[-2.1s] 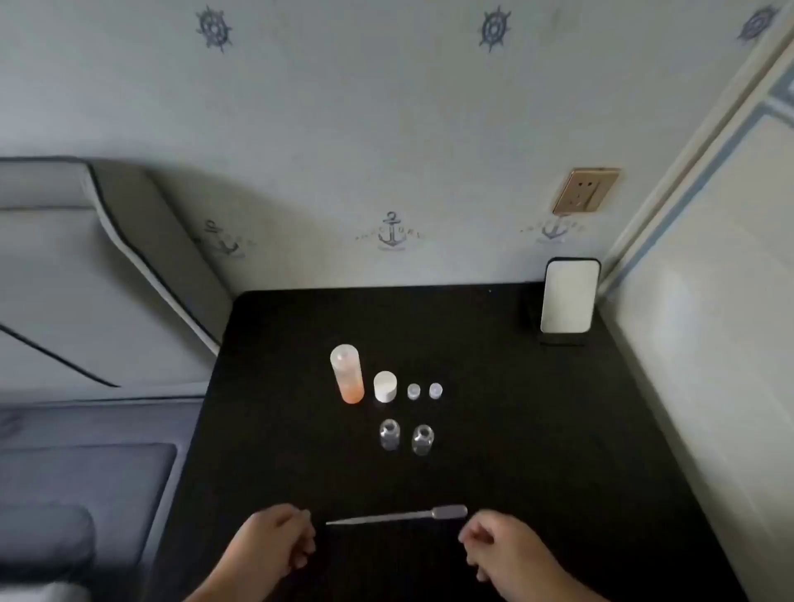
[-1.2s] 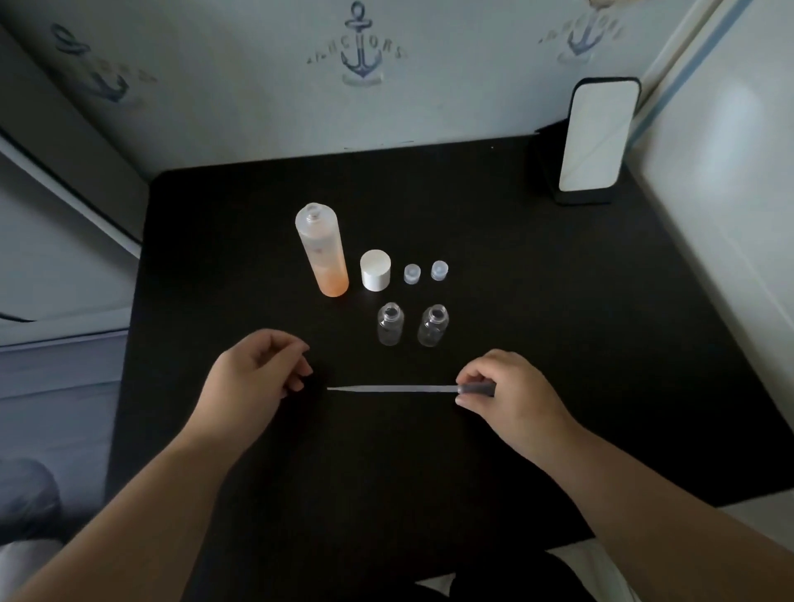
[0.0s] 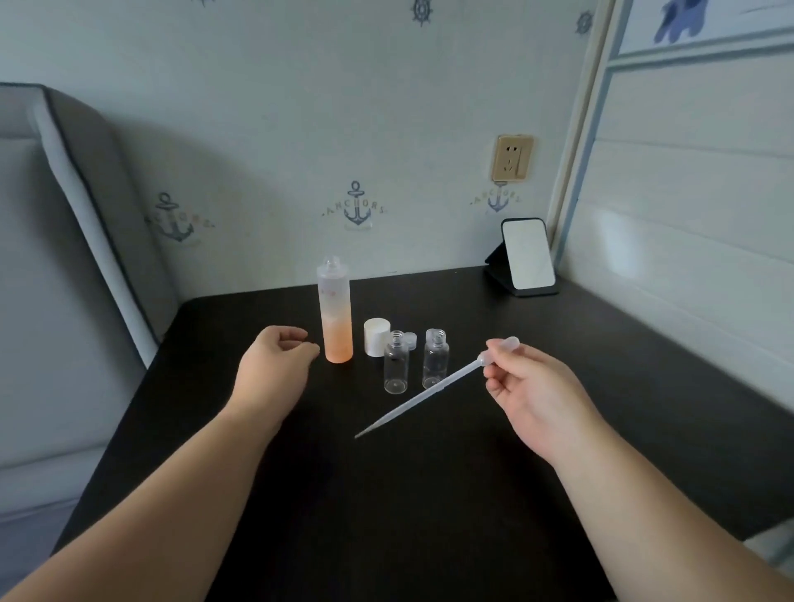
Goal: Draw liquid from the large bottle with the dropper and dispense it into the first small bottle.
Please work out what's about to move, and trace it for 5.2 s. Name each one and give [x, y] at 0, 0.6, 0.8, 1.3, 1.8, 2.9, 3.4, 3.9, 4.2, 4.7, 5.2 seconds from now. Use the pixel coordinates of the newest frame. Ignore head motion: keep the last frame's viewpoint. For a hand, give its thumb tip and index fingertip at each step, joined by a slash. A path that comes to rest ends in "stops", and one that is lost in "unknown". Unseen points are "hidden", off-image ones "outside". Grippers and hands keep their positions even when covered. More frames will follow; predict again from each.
clear plastic dropper: [437, 387] [456, 334] [452, 339] [475, 311] [473, 305] [447, 295] [406, 310] [437, 305] [455, 301] [474, 294] [472, 306]
large frosted orange bottle: [335, 312] [335, 310] [333, 317] [338, 347] [352, 355] [345, 355] [352, 354] [357, 355] [352, 353] [341, 340] [331, 338]
left hand: [312, 344]/[300, 328] [346, 308]/[327, 301] [342, 314]/[323, 300] [355, 352]/[349, 330] [368, 366]/[365, 332] [356, 366]/[349, 331] [360, 366]/[354, 331] [361, 367]/[355, 329] [359, 367]/[351, 329] [350, 352]/[349, 336] [345, 340]/[316, 318]
right hand: [486, 349]/[482, 348] [507, 299]/[492, 302] [508, 306]/[490, 309] [535, 305]/[524, 300] [540, 300]/[525, 302] [503, 273]/[497, 275] [445, 279]/[439, 286] [489, 280]/[479, 285] [510, 282]/[501, 280] [533, 283]/[526, 285] [526, 291]/[520, 291]

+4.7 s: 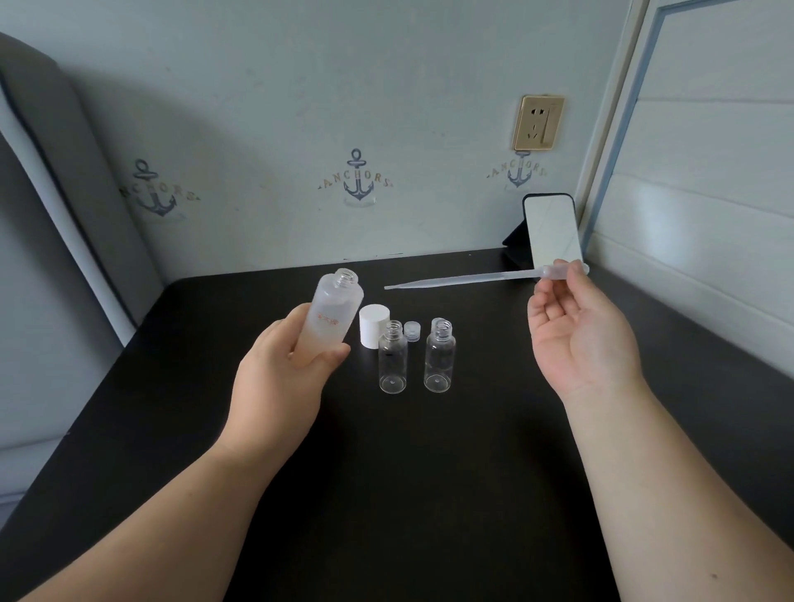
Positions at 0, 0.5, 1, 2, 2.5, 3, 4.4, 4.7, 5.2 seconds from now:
clear plastic dropper: [486, 278] [483, 292] [484, 298] [472, 320] [479, 325] [484, 330] [488, 323] [485, 323] [471, 313]
small clear bottle: [392, 359] [392, 359] [392, 359] [364, 390] [369, 391] [373, 390] [372, 395] [378, 405] [378, 404]
left hand: [337, 344]/[334, 326] [333, 330]/[301, 304] [322, 369]/[300, 345] [376, 420]/[361, 397] [369, 425]/[367, 408] [374, 422]/[376, 394] [388, 428]/[370, 412] [386, 435]/[376, 421] [338, 347]/[297, 308]
right hand: [561, 265]/[553, 267] [551, 276]/[544, 275] [546, 284]/[548, 283] [542, 296]/[541, 303] [549, 294]/[540, 301] [547, 301]/[543, 302] [558, 301]/[553, 299] [548, 303]/[543, 304] [541, 304]/[535, 305]

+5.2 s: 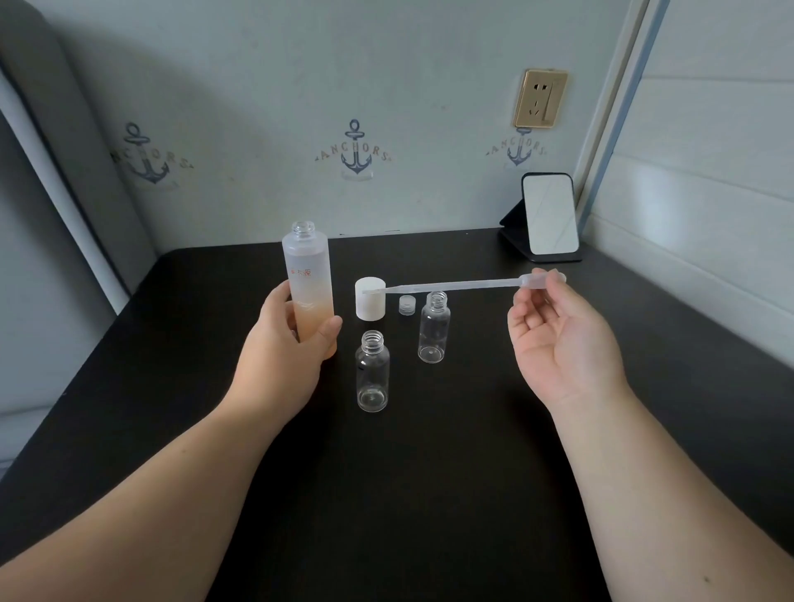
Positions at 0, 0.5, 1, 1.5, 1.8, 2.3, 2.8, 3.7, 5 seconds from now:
clear plastic dropper: [466, 285] [469, 268] [476, 263] [477, 270] [458, 271] [415, 290] [448, 282] [480, 275] [478, 301]
large frosted orange bottle: [311, 292] [310, 298] [326, 307] [327, 313] [331, 316] [337, 322] [336, 321] [317, 301] [315, 298]
left hand: [334, 316]/[293, 278] [330, 318]/[314, 295] [334, 333]/[325, 296] [325, 340]/[323, 300] [325, 344]/[327, 304] [329, 348]/[333, 306] [328, 347]/[327, 302] [333, 327]/[311, 288] [342, 377]/[356, 347]
right hand: [536, 277]/[530, 277] [544, 270]/[537, 272] [557, 266]/[543, 265] [546, 266]/[544, 264] [523, 258]/[516, 258] [479, 269]/[472, 270] [517, 263]/[509, 261] [557, 264]/[549, 272] [544, 273]/[540, 274]

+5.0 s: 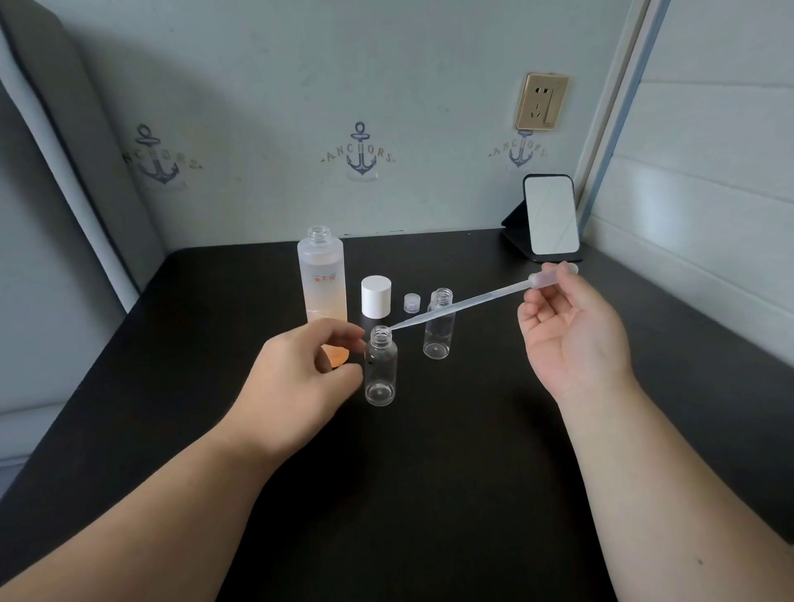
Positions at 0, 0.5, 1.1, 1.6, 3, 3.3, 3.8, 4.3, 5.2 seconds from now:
clear plastic dropper: [483, 298] [488, 297] [485, 305] [486, 305] [474, 263] [466, 261] [459, 234] [468, 241] [427, 272]
large frosted orange bottle: [325, 297] [325, 297] [325, 297] [325, 297] [325, 297] [325, 297] [329, 295] [333, 299] [346, 312]
left hand: [351, 371]/[365, 342] [392, 381]/[387, 355] [391, 382]/[391, 353] [391, 382]/[390, 350] [399, 368]/[370, 346] [322, 311]/[298, 274] [346, 317]/[331, 290] [337, 324]/[332, 289] [343, 331]/[337, 287]
right hand: [546, 271]/[543, 270] [552, 269]/[546, 267] [548, 272]/[549, 272] [548, 272]/[551, 275] [531, 233]/[518, 238] [524, 239]/[516, 242] [535, 227]/[524, 232] [539, 227]/[527, 230] [477, 251]/[472, 253]

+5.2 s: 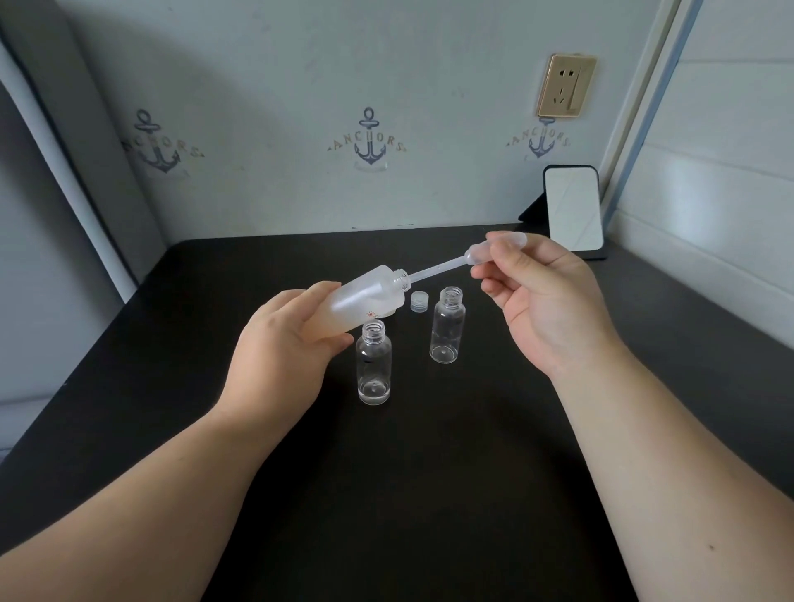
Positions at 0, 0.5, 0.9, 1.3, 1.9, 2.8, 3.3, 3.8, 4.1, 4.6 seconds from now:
clear plastic dropper: [434, 269] [456, 260] [479, 247] [490, 257] [477, 274] [478, 273] [483, 275] [484, 276] [483, 274] [482, 269]
large frosted orange bottle: [346, 310] [344, 310] [335, 304] [310, 286] [304, 288] stops
left hand: [342, 331]/[337, 284] [339, 332]/[332, 282] [333, 326]/[330, 283] [331, 311]/[324, 286] [311, 309]/[287, 279] [390, 382]/[376, 353] [386, 382]/[388, 350] [386, 381]/[387, 347] [385, 380]/[387, 343] [404, 395]/[385, 361]
right hand: [491, 246]/[485, 248] [520, 236]/[510, 236] [560, 224]/[546, 227] [559, 229]/[547, 234] [547, 231]/[537, 234] [549, 229]/[539, 230] [547, 233]/[541, 231] [545, 234]/[545, 232] [546, 233]/[543, 231] [557, 230]/[540, 233]

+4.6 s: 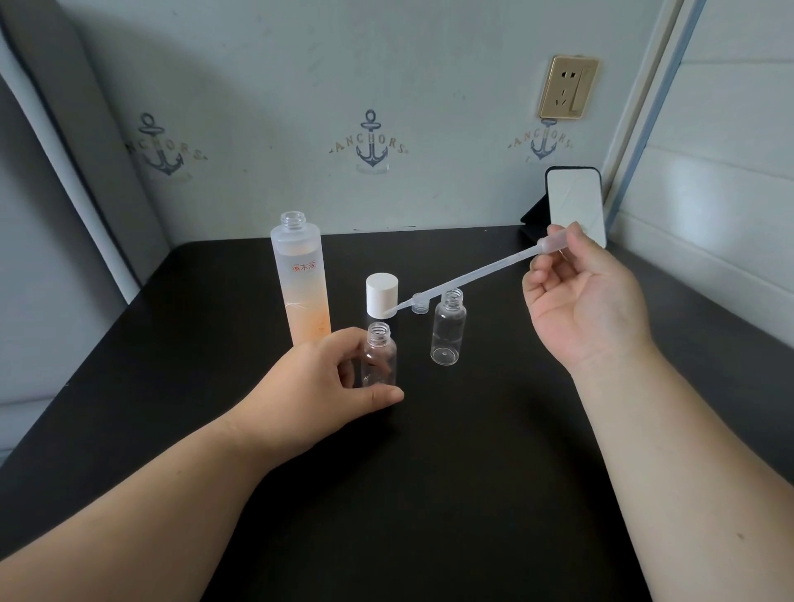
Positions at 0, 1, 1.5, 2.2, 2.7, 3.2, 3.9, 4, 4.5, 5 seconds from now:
clear plastic dropper: [483, 271] [481, 268] [476, 230] [491, 242] [477, 256] [436, 278] [479, 255] [489, 251] [493, 265] [485, 273]
large frosted orange bottle: [303, 283] [304, 287] [335, 300] [341, 302] [351, 311] [356, 314] [347, 310] [345, 308] [315, 290] [313, 291]
left hand: [404, 396]/[385, 362] [328, 308]/[299, 284] [346, 327]/[338, 283] [347, 331]/[346, 288] [344, 337]/[341, 294] [347, 340]/[345, 295] [342, 334]/[333, 288] [339, 332]/[330, 287] [333, 317]/[309, 285] [337, 311]/[301, 280]
right hand: [558, 231]/[541, 234] [545, 246]/[534, 242] [566, 229]/[553, 226] [568, 228]/[557, 224] [541, 234]/[540, 234] [493, 256]/[488, 247] [558, 228]/[540, 230] [564, 226]/[548, 229] [562, 230]/[549, 231] [553, 230]/[538, 229]

